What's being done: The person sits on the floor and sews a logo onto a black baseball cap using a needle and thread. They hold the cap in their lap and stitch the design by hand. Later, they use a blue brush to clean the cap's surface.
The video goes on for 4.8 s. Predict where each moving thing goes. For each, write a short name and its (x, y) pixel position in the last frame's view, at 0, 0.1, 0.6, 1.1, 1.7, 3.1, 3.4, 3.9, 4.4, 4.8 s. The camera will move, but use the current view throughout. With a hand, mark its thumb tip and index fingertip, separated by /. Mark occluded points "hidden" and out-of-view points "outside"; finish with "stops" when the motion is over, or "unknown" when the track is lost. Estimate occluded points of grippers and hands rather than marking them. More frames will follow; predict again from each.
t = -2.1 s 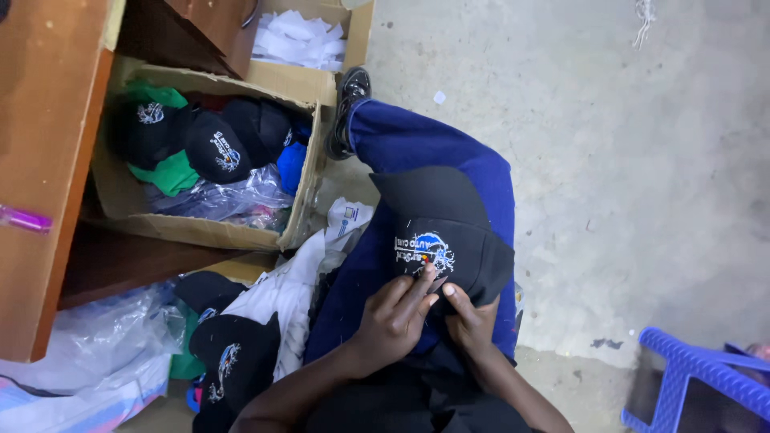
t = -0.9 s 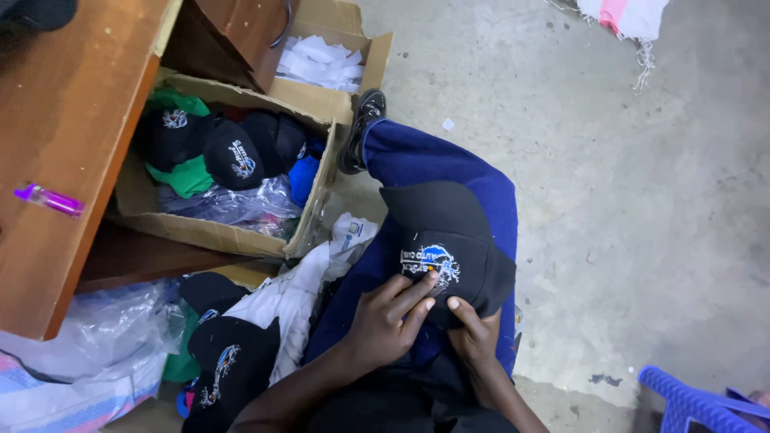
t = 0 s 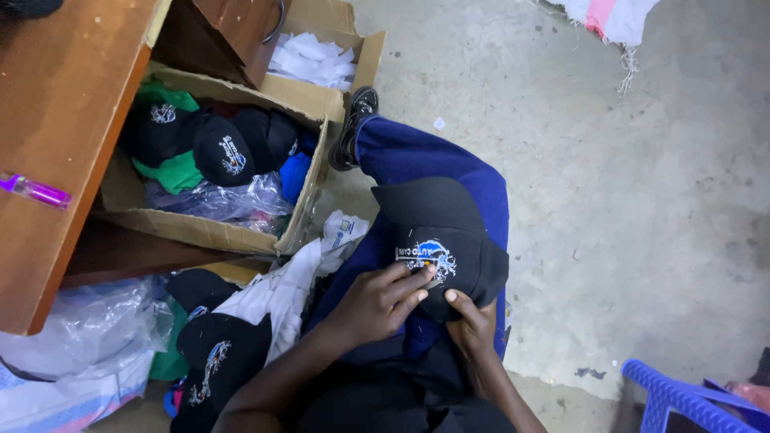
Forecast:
right hand: (450, 299)/(470, 264) (449, 299)/(468, 272) (449, 298)/(466, 263) (452, 299)/(467, 264) (453, 302)/(471, 266) (452, 303)/(470, 270) (451, 304)/(471, 270) (447, 304)/(469, 273) (447, 303)/(459, 278) (446, 309)/(465, 271)

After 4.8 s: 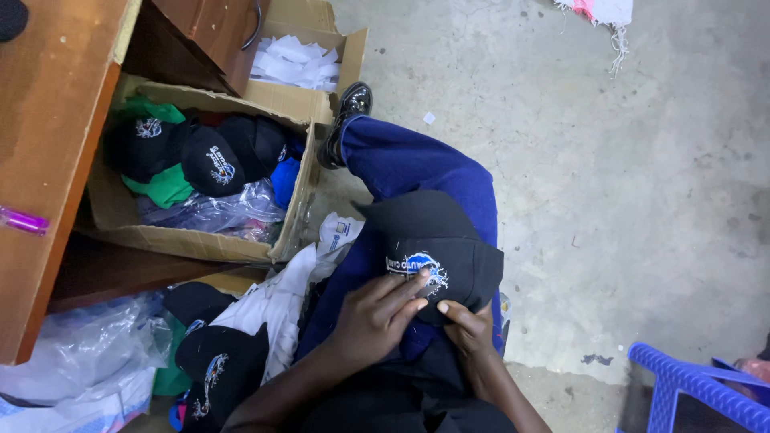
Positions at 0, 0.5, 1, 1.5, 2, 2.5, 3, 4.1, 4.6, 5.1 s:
left hand: (424, 307)/(428, 279) (419, 289)/(424, 267) (418, 290)/(423, 270) (418, 292)/(421, 277) (415, 288)/(416, 273) (419, 288)/(421, 272) (424, 317)/(430, 289) (425, 303)/(431, 284) (425, 308)/(426, 287) (421, 301)/(422, 276)

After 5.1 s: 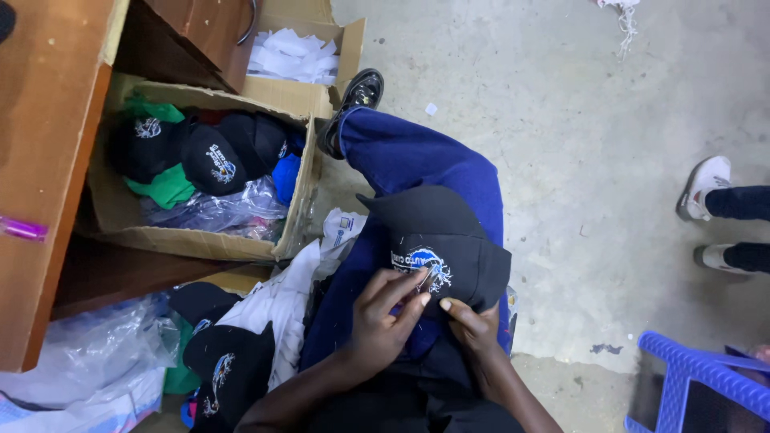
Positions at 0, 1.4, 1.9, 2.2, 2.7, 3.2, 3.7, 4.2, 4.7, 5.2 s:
black embroidered baseball cap: (440, 248) (441, 246) (447, 233) stops
small metal thread snips: (425, 285) (426, 276) (401, 256) (413, 259) (435, 265) (438, 288) stops
left hand: (425, 301)/(425, 276) (422, 286)/(431, 266) (421, 266)/(405, 228) (406, 329)/(442, 340) (430, 283)/(439, 252) (434, 307)/(438, 277) (433, 310)/(435, 275) (441, 301)/(441, 273) (433, 299)/(432, 274) (436, 298)/(440, 273)
right hand: (443, 308)/(457, 275) (448, 304)/(461, 264) (423, 330)/(441, 280) (458, 302)/(474, 264) (456, 304)/(474, 254) (452, 309)/(463, 259) (448, 310)/(461, 264) (447, 308)/(455, 269) (450, 308)/(467, 261) (451, 310)/(467, 263)

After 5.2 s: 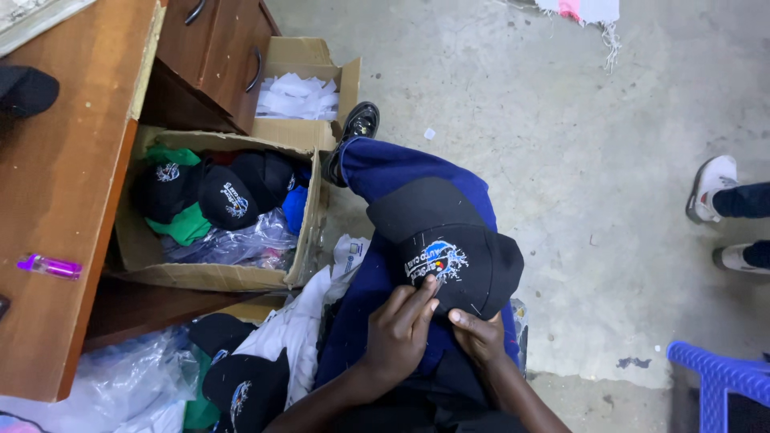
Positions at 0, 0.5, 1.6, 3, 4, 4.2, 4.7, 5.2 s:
small metal thread snips: (434, 291) (436, 289) (429, 290) (428, 286) (428, 283) (425, 274) (415, 264) (424, 272)
left hand: (433, 307)/(434, 283) (436, 309)/(433, 280) (429, 305)/(429, 283) (431, 300)/(435, 278) (428, 299)/(431, 274) (424, 290)/(429, 266) (415, 278)/(419, 255) (421, 287)/(427, 264)
right hand: (452, 320)/(465, 274) (450, 319)/(464, 272) (451, 320)/(466, 272) (454, 321)/(463, 272) (459, 324)/(466, 274) (464, 327)/(478, 270) (467, 330)/(479, 271) (471, 339)/(472, 275)

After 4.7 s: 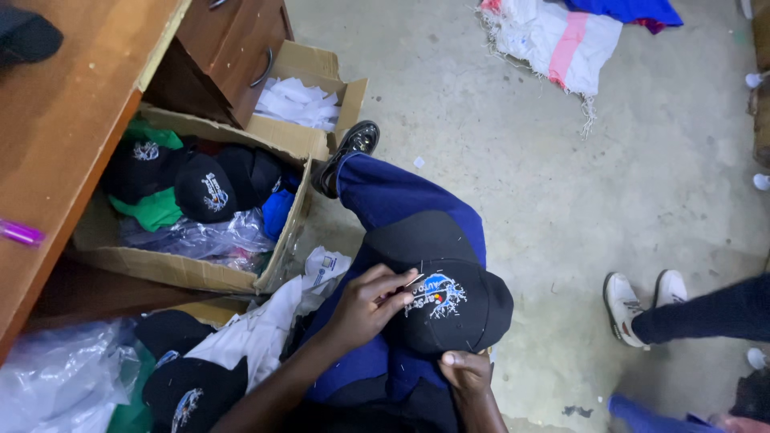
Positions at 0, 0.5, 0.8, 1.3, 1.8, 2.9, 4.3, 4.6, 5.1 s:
black embroidered baseball cap: (439, 283) (443, 288) (444, 289) (441, 290) (439, 291) (443, 293) (449, 260) stops
small metal thread snips: (411, 286) (420, 296) (420, 296) (420, 301) (412, 301) (408, 306) (441, 295) (443, 291) (446, 287)
left hand: (410, 301)/(417, 278) (416, 310)/(423, 288) (417, 311)/(424, 292) (416, 312)/(424, 289) (412, 315)/(416, 291) (407, 324)/(410, 296) (440, 306)/(442, 289) (443, 303)/(444, 283) (442, 299)/(446, 283)
right hand: (448, 361)/(464, 303) (451, 370)/(458, 306) (444, 375)/(457, 314) (441, 374)/(459, 316) (440, 375)/(460, 315) (484, 362)/(470, 320) (481, 303)/(472, 274) (483, 291)/(475, 266) (487, 292)/(478, 268)

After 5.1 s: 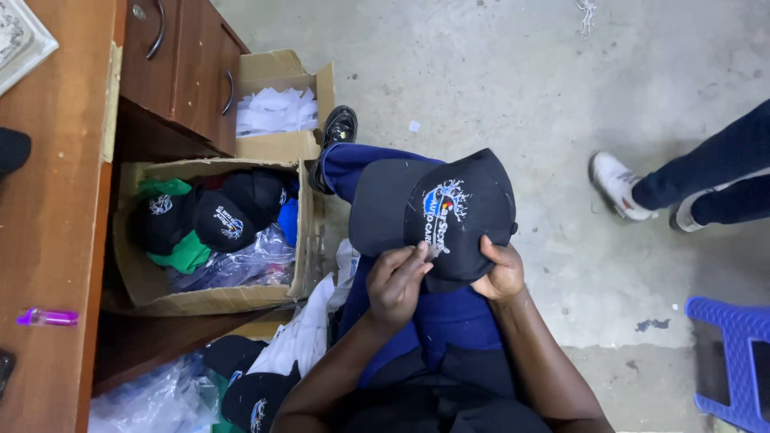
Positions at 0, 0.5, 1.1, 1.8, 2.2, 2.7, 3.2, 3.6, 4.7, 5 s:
black embroidered baseball cap: (437, 218) (436, 218) (437, 218) (439, 219) (437, 219) (443, 224) (442, 227) (446, 225) (448, 234) (446, 238)
right hand: (485, 244)/(469, 222) (483, 245)/(469, 222) (484, 246)/(472, 222) (488, 247)/(472, 223) (489, 248)/(470, 226) (495, 256)/(474, 231) (496, 263)/(476, 237) (495, 266)/(473, 238) (496, 284)/(472, 243) (494, 291)/(471, 249)

